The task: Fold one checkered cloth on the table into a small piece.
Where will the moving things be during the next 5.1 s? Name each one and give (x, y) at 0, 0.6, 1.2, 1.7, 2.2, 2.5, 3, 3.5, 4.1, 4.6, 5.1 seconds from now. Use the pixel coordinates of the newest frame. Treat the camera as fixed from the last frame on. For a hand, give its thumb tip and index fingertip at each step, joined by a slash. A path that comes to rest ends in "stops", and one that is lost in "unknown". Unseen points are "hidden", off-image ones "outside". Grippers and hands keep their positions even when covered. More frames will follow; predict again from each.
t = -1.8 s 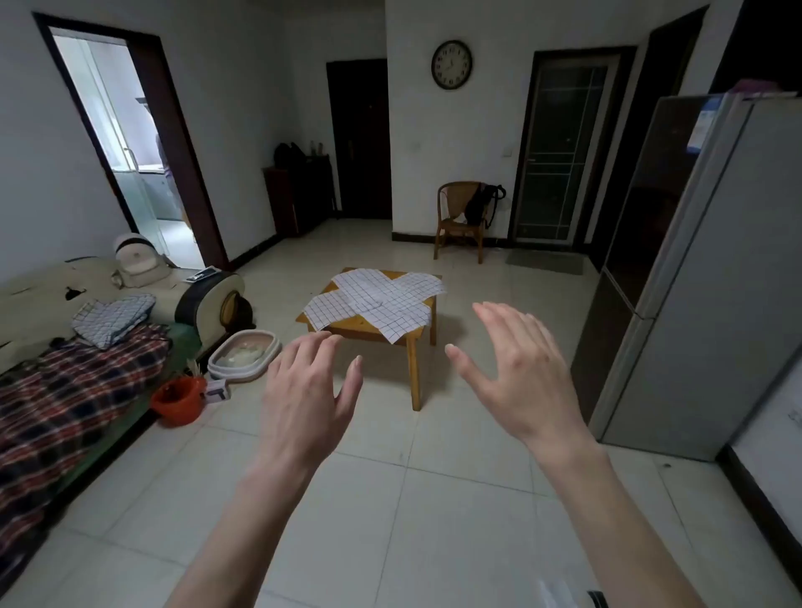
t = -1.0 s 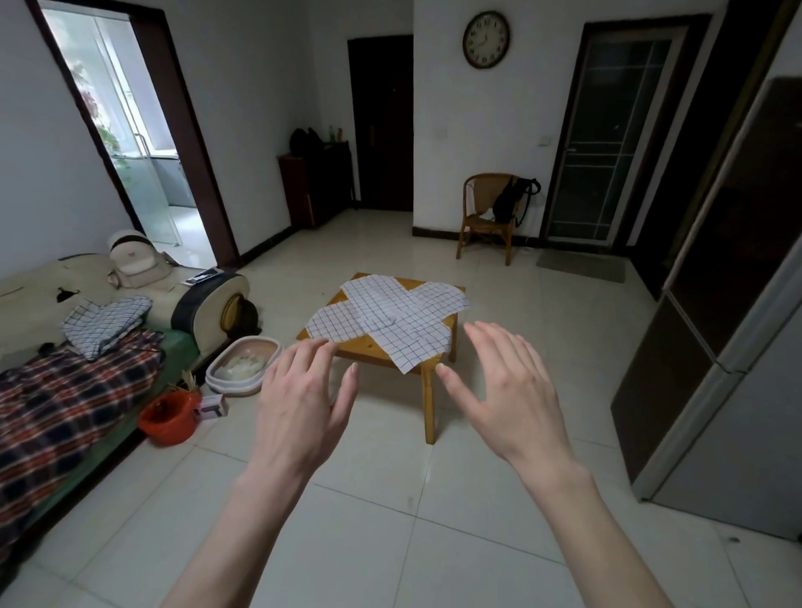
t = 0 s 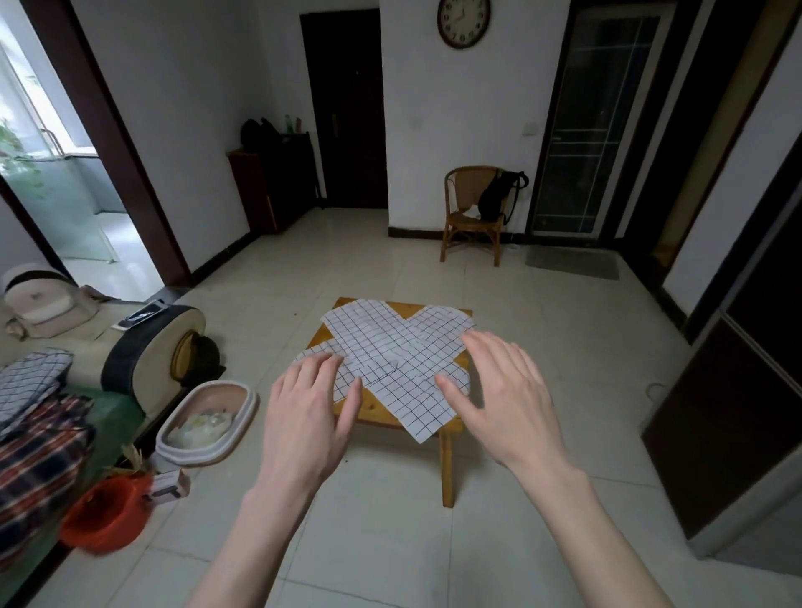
white checkered cloth: (372, 336) (372, 336) (372, 336) (372, 336) (372, 336) (372, 336) (372, 336) (366, 334) (367, 321) (372, 303) (378, 300)
left hand: (354, 382)/(337, 364) (360, 303)/(349, 296) (347, 270)/(339, 268) (334, 266)/(331, 265) (338, 286)/(336, 288) (349, 311)/(347, 311) (354, 334)/(349, 326) (355, 335)/(351, 329) (347, 320)/(348, 318) (344, 296)/(341, 297) (344, 304)/(345, 303)
right hand: (442, 374)/(463, 338) (406, 292)/(420, 278) (389, 261)/(400, 253) (364, 262)/(374, 257) (366, 272)/(375, 270) (374, 297)/(380, 295) (381, 324)/(377, 315) (380, 324)/(379, 322) (382, 305)/(384, 307) (391, 283)/(392, 286) (402, 300)/(402, 298)

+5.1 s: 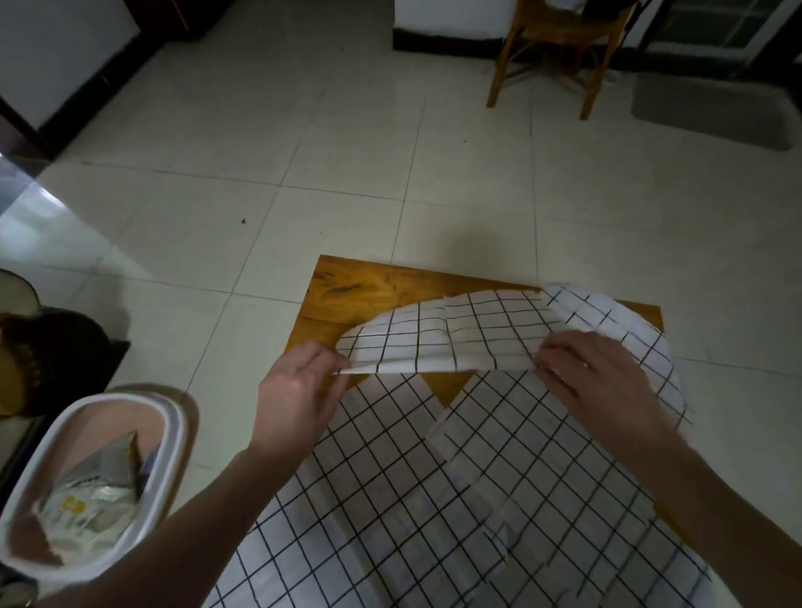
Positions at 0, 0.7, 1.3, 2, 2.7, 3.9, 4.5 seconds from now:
white checkered cloth: (449, 336) (439, 401) (441, 402) (438, 401) (438, 404) (408, 401) (393, 401)
left hand: (341, 370)/(342, 369) (362, 468)/(350, 458) (428, 508)/(415, 455) (409, 506)/(396, 454) (458, 505)/(446, 455) (390, 477)/(384, 444) (338, 472)/(333, 434)
right hand: (542, 364)/(542, 356) (506, 467)/(508, 459) (436, 505)/(444, 458) (513, 489)/(529, 445) (524, 456)/(553, 438) (436, 418)/(437, 400) (355, 443)/(357, 430)

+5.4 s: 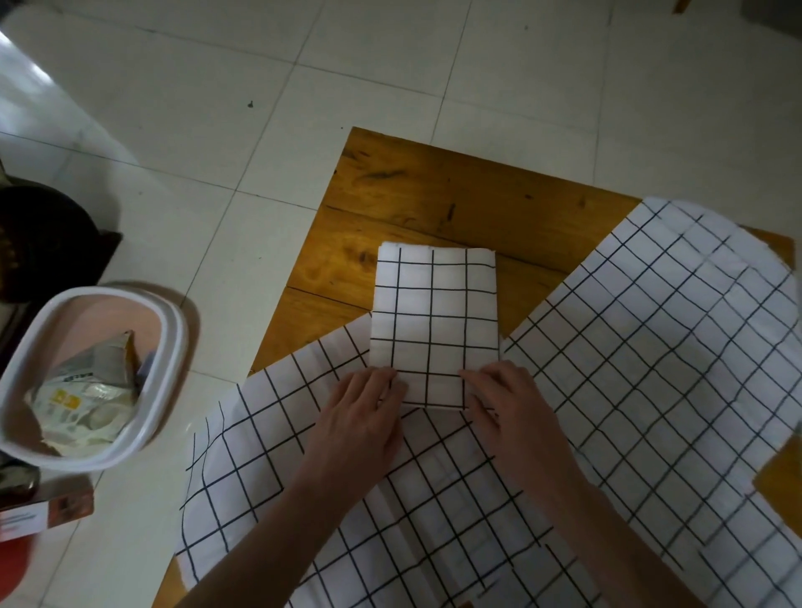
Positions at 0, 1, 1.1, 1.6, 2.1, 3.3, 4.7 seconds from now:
white checkered cloth: (434, 325) (436, 331) (430, 335) (431, 367) (428, 370) (426, 375) (450, 380)
left hand: (395, 421)/(400, 387) (413, 423)/(433, 398) (415, 433)/(434, 407) (434, 467)/(447, 439) (429, 447)/(436, 436) (391, 453)/(402, 441) (419, 436)/(428, 413)
right hand: (470, 400)/(465, 372) (481, 429)/(478, 395) (488, 420)/(480, 401) (470, 468)/(459, 436) (463, 441)/(461, 422) (518, 392)/(514, 381) (516, 437)/(515, 410)

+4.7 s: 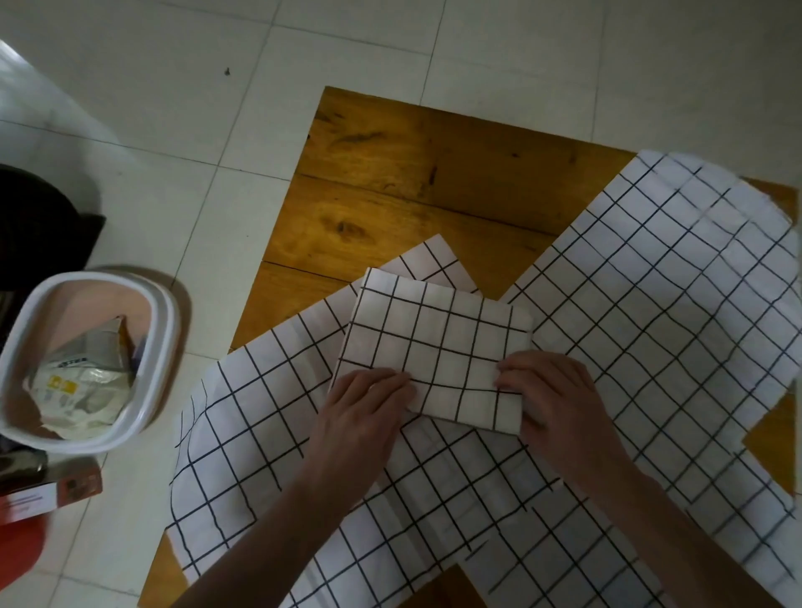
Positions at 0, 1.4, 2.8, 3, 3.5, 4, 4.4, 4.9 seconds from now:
white checkered cloth: (434, 351) (401, 339) (386, 339) (386, 338) (387, 336) (385, 335) (385, 334) (394, 331)
left hand: (403, 408)/(412, 384) (348, 369)/(345, 369) (390, 425)/(346, 375) (387, 423)/(344, 372) (358, 373)/(340, 328) (365, 371)/(334, 327) (357, 366)/(315, 364) (356, 351)/(342, 331)
right hand: (502, 405)/(501, 378) (459, 325)/(460, 312) (423, 419)/(435, 355) (426, 414)/(439, 352) (425, 374)/(430, 329) (401, 360)/(421, 302) (412, 359)/(429, 317) (404, 360)/(425, 298)

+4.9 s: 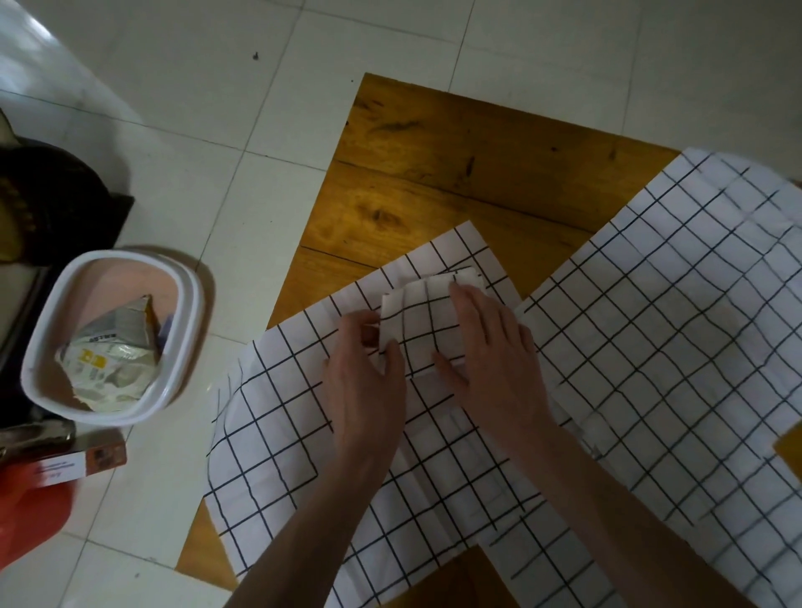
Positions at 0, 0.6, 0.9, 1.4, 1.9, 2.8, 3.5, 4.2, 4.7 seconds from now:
white checkered cloth: (430, 320) (460, 347) (585, 582) hidden hidden hidden hidden outside outside
left hand: (393, 338)/(382, 317) (419, 296)/(396, 234) (384, 558)/(408, 506) unknown
right hand: (437, 350)/(461, 289) (503, 317)/(498, 319) (708, 539)/(644, 455) unknown

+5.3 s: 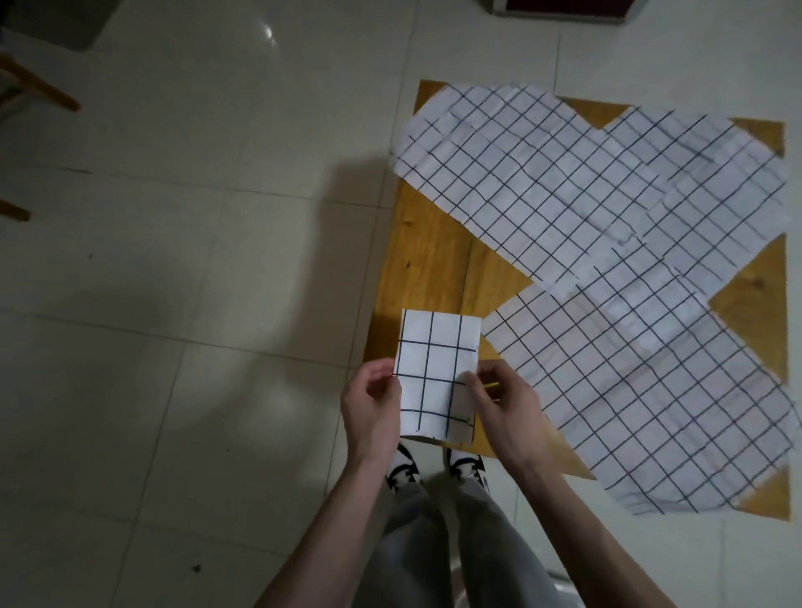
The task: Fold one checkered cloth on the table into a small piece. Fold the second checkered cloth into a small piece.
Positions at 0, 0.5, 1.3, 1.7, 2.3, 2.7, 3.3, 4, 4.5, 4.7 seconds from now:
white checkered cloth: (437, 375) (420, 380) (424, 386) stops
white checkered cloth: (639, 376) (639, 376) (639, 376) (639, 376) (639, 376) (639, 376) (619, 393) (653, 333) (673, 216) (631, 249)
left hand: (394, 380)/(395, 360) (386, 385)/(385, 369) (429, 375)/(426, 351) (545, 384)/(537, 364) (620, 404)/(607, 386) (628, 411)/(610, 376) (603, 414)/(602, 411) (607, 278)/(592, 267) (570, 230)/(594, 207) (518, 298)/(569, 270)
right hand: (471, 372)/(468, 372) (445, 380)/(450, 374) (492, 416)/(502, 392) (625, 427)/(627, 399) (682, 384)/(665, 362) (666, 381)/(653, 352) (668, 404)/(659, 394) (768, 291)/(759, 286) outside (749, 317)/(740, 304)

